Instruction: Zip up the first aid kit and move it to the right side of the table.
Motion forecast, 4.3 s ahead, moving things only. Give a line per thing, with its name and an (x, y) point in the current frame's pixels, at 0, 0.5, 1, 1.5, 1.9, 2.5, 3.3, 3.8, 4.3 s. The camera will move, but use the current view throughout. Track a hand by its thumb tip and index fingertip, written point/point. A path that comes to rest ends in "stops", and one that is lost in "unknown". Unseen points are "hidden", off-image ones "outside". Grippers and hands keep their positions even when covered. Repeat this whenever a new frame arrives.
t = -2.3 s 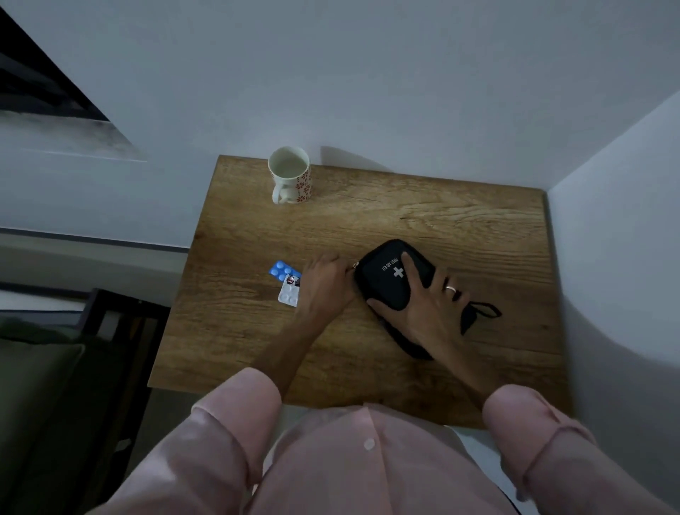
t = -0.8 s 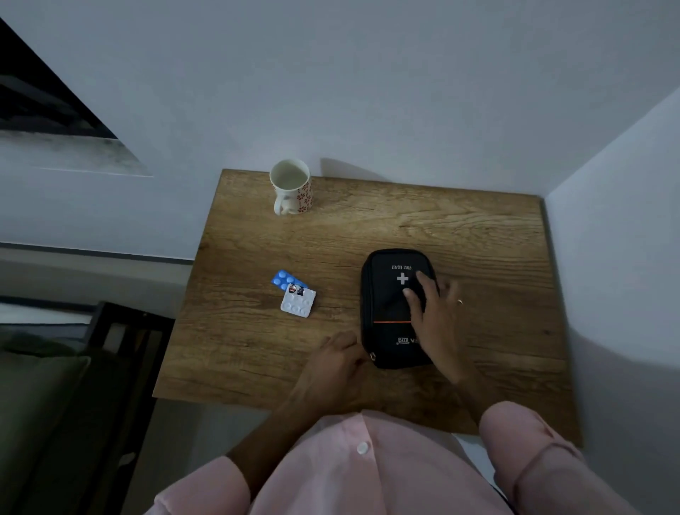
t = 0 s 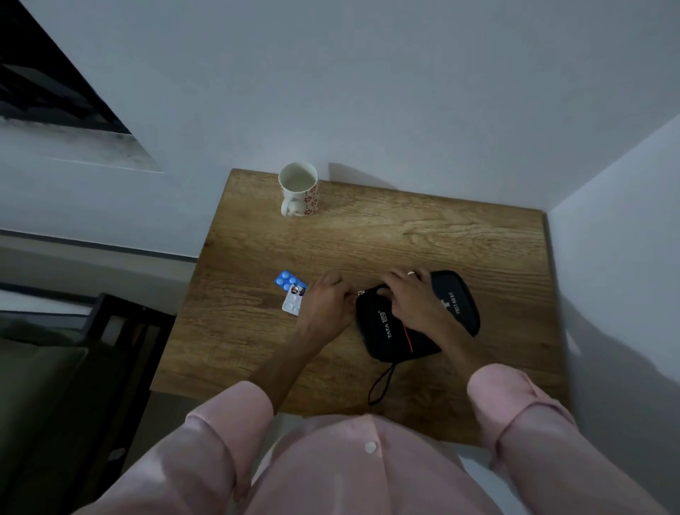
black first aid kit pouch: (416, 315) (418, 315) (419, 320) (415, 330) (417, 325) (411, 336) (418, 326) (425, 325) (417, 332)
left hand: (349, 298)/(348, 300) (353, 287)/(355, 288) (358, 291)/(360, 292) (364, 297)/(369, 292) (346, 293)/(350, 293) (367, 298)/(367, 297) (347, 302)/(357, 298) (359, 299)/(365, 299) (351, 315)/(364, 305)
right hand: (385, 292)/(381, 285) (390, 284)/(383, 288) (389, 293)/(390, 300) (408, 294)/(408, 290) (414, 287)/(412, 283) (406, 297)/(403, 294) (418, 287)/(416, 284) (379, 301)/(376, 300) (389, 303)/(393, 308)

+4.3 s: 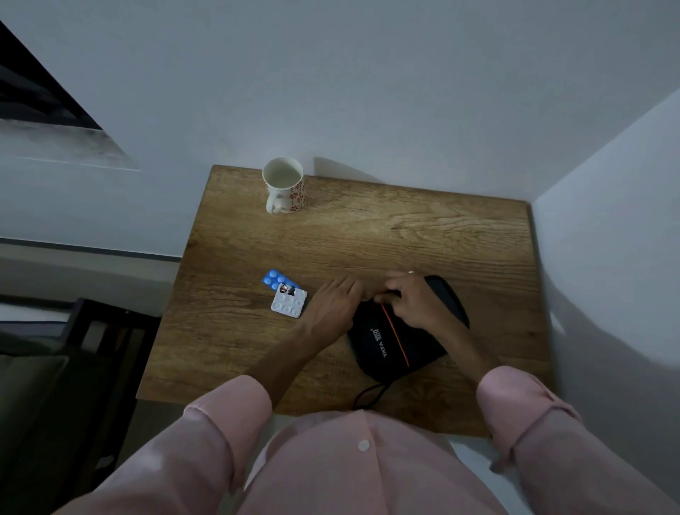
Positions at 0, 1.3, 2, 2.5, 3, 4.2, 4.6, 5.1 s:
black first aid kit pouch: (408, 328) (416, 328) (420, 337) (421, 332) (420, 330) (420, 333) (426, 313) (424, 320)
left hand: (341, 314)/(354, 303) (364, 306)/(358, 301) (368, 307)/(368, 309) (379, 322)/(363, 319) (370, 294)/(369, 296) (368, 294)/(369, 288) (356, 312)/(360, 310) (356, 309)/(359, 306)
right hand: (379, 299)/(383, 305) (394, 290)/(391, 292) (381, 291)/(393, 292) (390, 269)/(393, 274) (392, 267)/(394, 274) (385, 299)/(385, 290) (407, 266)/(407, 267) (413, 270)/(414, 271)

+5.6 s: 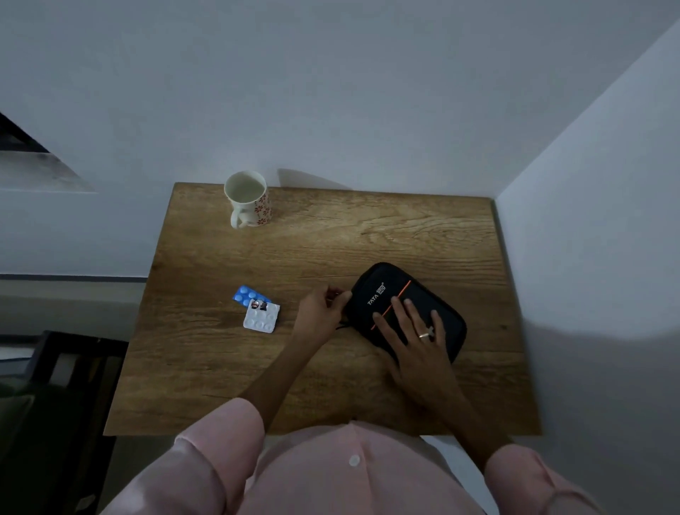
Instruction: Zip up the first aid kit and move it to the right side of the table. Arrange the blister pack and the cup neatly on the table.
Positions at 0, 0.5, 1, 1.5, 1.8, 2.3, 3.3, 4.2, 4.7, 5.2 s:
black first aid kit pouch: (405, 315) (483, 261) (496, 224) (489, 227) stops
blue blister pack: (251, 296) (251, 296) (251, 296) (280, 294) (367, 288) (379, 294) (376, 282) (355, 277) (331, 280) (330, 284)
silver blister pack: (261, 315) (261, 315) (261, 315) (295, 311) (380, 306) (419, 295) (398, 280) (374, 277) (349, 281) (350, 284)
white mug with red pattern: (248, 199) (248, 199) (248, 199) (248, 199) (248, 199) (248, 199) (248, 199) (262, 234) (289, 270) (290, 271)
left hand: (346, 292)/(343, 292) (357, 283)/(353, 275) (323, 295)/(326, 284) (289, 322)/(289, 300) (374, 308)/(379, 289) (373, 305)/(381, 285) (254, 230)/(225, 220) (263, 266)/(258, 251) (291, 308)/(287, 288) (294, 310)/(288, 287)
right hand: (384, 351)/(382, 313) (438, 265)/(459, 244) (456, 226)/(475, 208) (369, 313)/(370, 293) (372, 318)/(380, 300) (412, 303)/(417, 302) (359, 301)/(374, 270) (340, 294)/(354, 266) (318, 295)/(332, 265) (326, 298)/(346, 268)

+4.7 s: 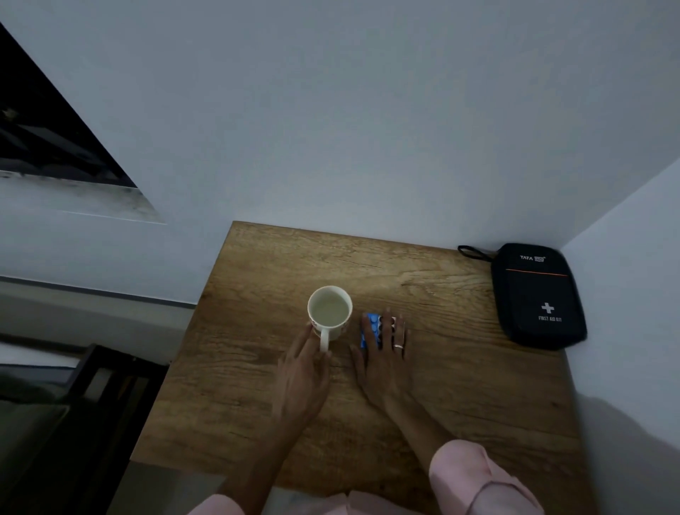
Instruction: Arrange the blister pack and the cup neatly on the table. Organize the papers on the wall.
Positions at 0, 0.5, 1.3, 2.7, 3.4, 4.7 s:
left hand: (327, 353)/(326, 331) (330, 355)/(326, 331) (329, 356)/(329, 338) (340, 16)/outside unknown
right hand: (354, 343)/(370, 314) (362, 347)/(384, 318) (361, 363)/(374, 327) (462, 35)/outside unknown

